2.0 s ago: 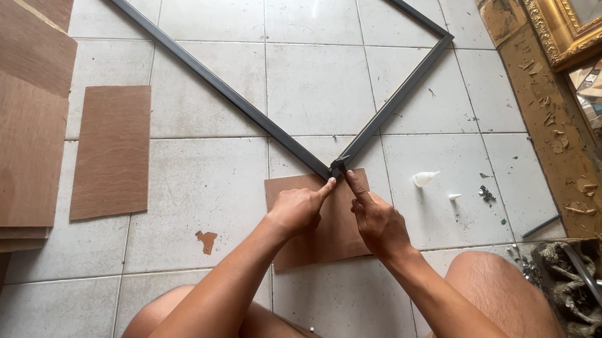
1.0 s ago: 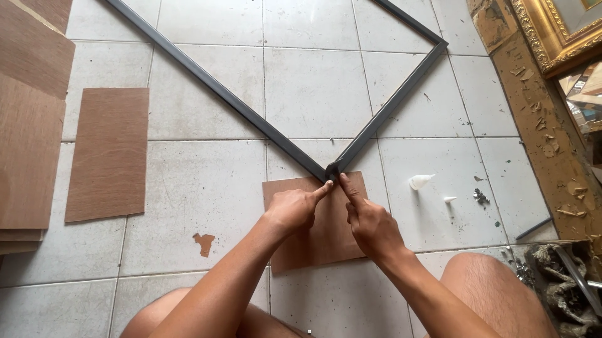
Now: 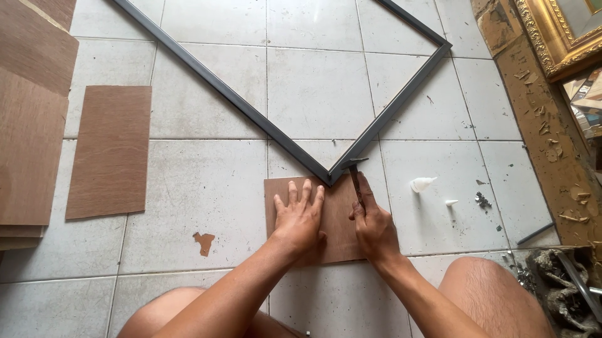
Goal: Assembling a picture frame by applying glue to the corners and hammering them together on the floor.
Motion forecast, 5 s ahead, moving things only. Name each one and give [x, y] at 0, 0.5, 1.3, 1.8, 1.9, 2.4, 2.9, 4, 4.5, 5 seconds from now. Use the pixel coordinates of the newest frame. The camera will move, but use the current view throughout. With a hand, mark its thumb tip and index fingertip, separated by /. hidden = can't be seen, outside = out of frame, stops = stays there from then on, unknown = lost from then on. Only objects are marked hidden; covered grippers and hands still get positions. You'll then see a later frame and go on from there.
hammer with wooden handle: [359, 192] [352, 193] [355, 184] [354, 181] [358, 178] [354, 183] [352, 188] [344, 193] [387, 210] [387, 223]
left hand: [322, 237]/[319, 190] [330, 223]/[329, 184] [328, 226]/[330, 186] [329, 225]/[330, 186] [328, 225]/[330, 185] [328, 225]/[330, 186] [328, 225]/[330, 186] [328, 225]/[331, 185] [329, 214]/[330, 175] [327, 202]/[323, 194]
right hand: [358, 205]/[359, 174] [349, 205]/[341, 175] [357, 197]/[354, 161] [360, 195]/[356, 159] [363, 192]/[363, 159] [358, 196]/[358, 165] [354, 196]/[350, 161] [348, 210]/[341, 175] [383, 217]/[391, 198] [354, 154]/[351, 149]

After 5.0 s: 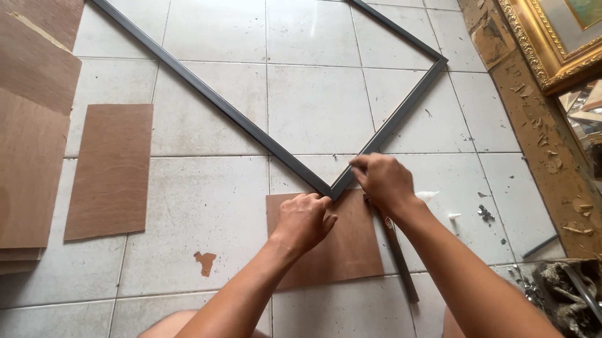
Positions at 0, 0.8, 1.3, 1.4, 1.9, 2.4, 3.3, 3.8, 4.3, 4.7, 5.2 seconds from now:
hammer with wooden handle: [393, 239] [393, 239] [393, 239] [393, 239] [393, 239] [393, 239] [393, 239] [390, 244] [367, 234] [356, 214] [360, 210]
small metal V-nail: [335, 157] [346, 181] [335, 190] [332, 192] [335, 192] [335, 191] [333, 193] [333, 193] hidden hidden hidden
left hand: [330, 218]/[326, 210] [325, 225]/[323, 185] [327, 235]/[324, 185] stops
right hand: [356, 169]/[353, 164] [348, 184]/[347, 177] [341, 194]/[333, 184] [341, 196]/[329, 186] [340, 192]/[336, 165] [339, 193]/[337, 164] [345, 192]/[342, 172] [378, 237]/[388, 208] [370, 227]/[374, 201] [355, 219]/[348, 198] [360, 221]/[351, 187]

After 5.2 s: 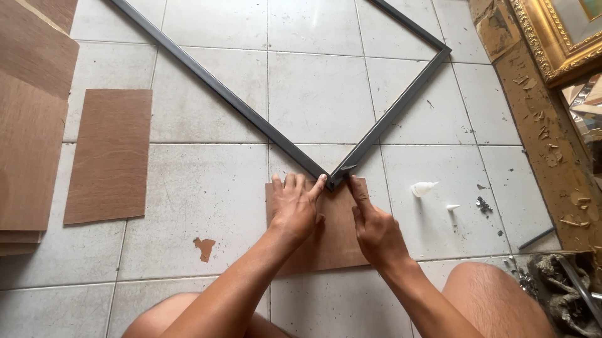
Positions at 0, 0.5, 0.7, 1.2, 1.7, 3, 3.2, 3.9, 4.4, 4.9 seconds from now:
dark grey picture frame: [392, 115] [392, 115] [392, 115] [392, 115] [392, 115] [392, 115] [392, 115] [396, 110] [378, 107] [382, 137]
hammer with wooden handle: [358, 196] [354, 198] [368, 188] [367, 189] [352, 195] [388, 214] [393, 221] [399, 215] stops
left hand: [322, 217]/[323, 178] [318, 213]/[323, 175] [319, 215]/[323, 176] [316, 217]/[323, 178] [318, 217]/[321, 178] [326, 222]/[324, 178] [330, 222]/[330, 181] [303, 163]/[287, 155] [277, 142]/[282, 139] [243, 124]/[258, 125]
right hand: [358, 210]/[350, 176] [354, 208]/[346, 174] [365, 197]/[362, 171] [360, 197]/[369, 164] [352, 203]/[349, 166] [382, 210]/[388, 195] [387, 218]/[393, 211] [325, 186]/[320, 158] [353, 137]/[359, 142] [413, 122]/[414, 122]

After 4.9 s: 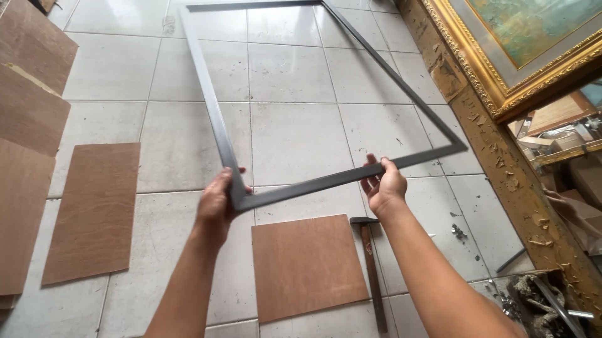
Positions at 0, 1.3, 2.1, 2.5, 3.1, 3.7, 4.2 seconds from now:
dark grey picture frame: [357, 174] [217, 169] [211, 157] stops
left hand: [226, 170]/[241, 170] [214, 169]/[225, 163] [286, 198]/[242, 186] [279, 205]/[262, 196] [310, 251]/[300, 213] [313, 256]/[304, 218] [324, 253]/[318, 245]
right hand: [383, 159]/[383, 159] [367, 200]/[365, 214] [322, 229]/[330, 216] [308, 254]/[326, 219] [307, 249]/[324, 216] [308, 253]/[324, 218] [456, 194]/[454, 193]

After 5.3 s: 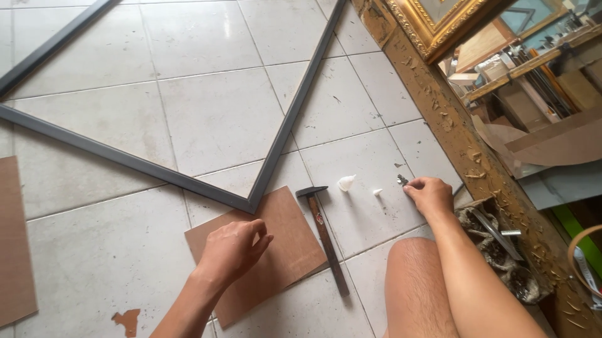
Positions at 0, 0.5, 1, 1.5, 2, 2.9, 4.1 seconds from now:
hammer with wooden handle: [325, 237] [325, 237] [325, 237] [325, 237] [325, 237] [266, 218] [258, 210]
small metal V-nail: [404, 185] [348, 175] [250, 200] [249, 200] [250, 202] hidden hidden
left hand: [270, 237]/[254, 245] [261, 246]/[253, 224] [264, 245]/[252, 210] stops
right hand: [405, 187]/[408, 189] [349, 169]/[350, 161] [256, 200]/[250, 198] [256, 199]/[249, 198] [257, 196]/[253, 187] [280, 223]/[275, 191] [272, 217]/[256, 182]

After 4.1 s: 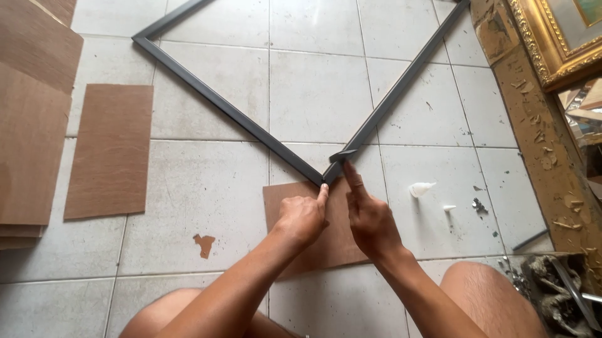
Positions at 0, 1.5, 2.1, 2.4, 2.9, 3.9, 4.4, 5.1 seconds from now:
hammer with wooden handle: [352, 183] [352, 184] [341, 196] [342, 196] [380, 213] [389, 231] stops
small metal V-nail: hidden hidden hidden hidden hidden [487, 212] [520, 202] [411, 189]
left hand: [328, 222]/[324, 189] [328, 222]/[324, 190] [328, 221]/[324, 191] [326, 221]/[323, 191] [332, 218]/[325, 186] [336, 201]/[332, 193] [330, 199]/[326, 186] [316, 216]/[312, 172]
right hand: [351, 196]/[346, 160] [352, 199]/[351, 165] [343, 207]/[333, 174] [339, 210]/[332, 177] [373, 214]/[379, 199] [490, 216]/[495, 212] [516, 202]/[520, 201] [341, 174]/[334, 165]

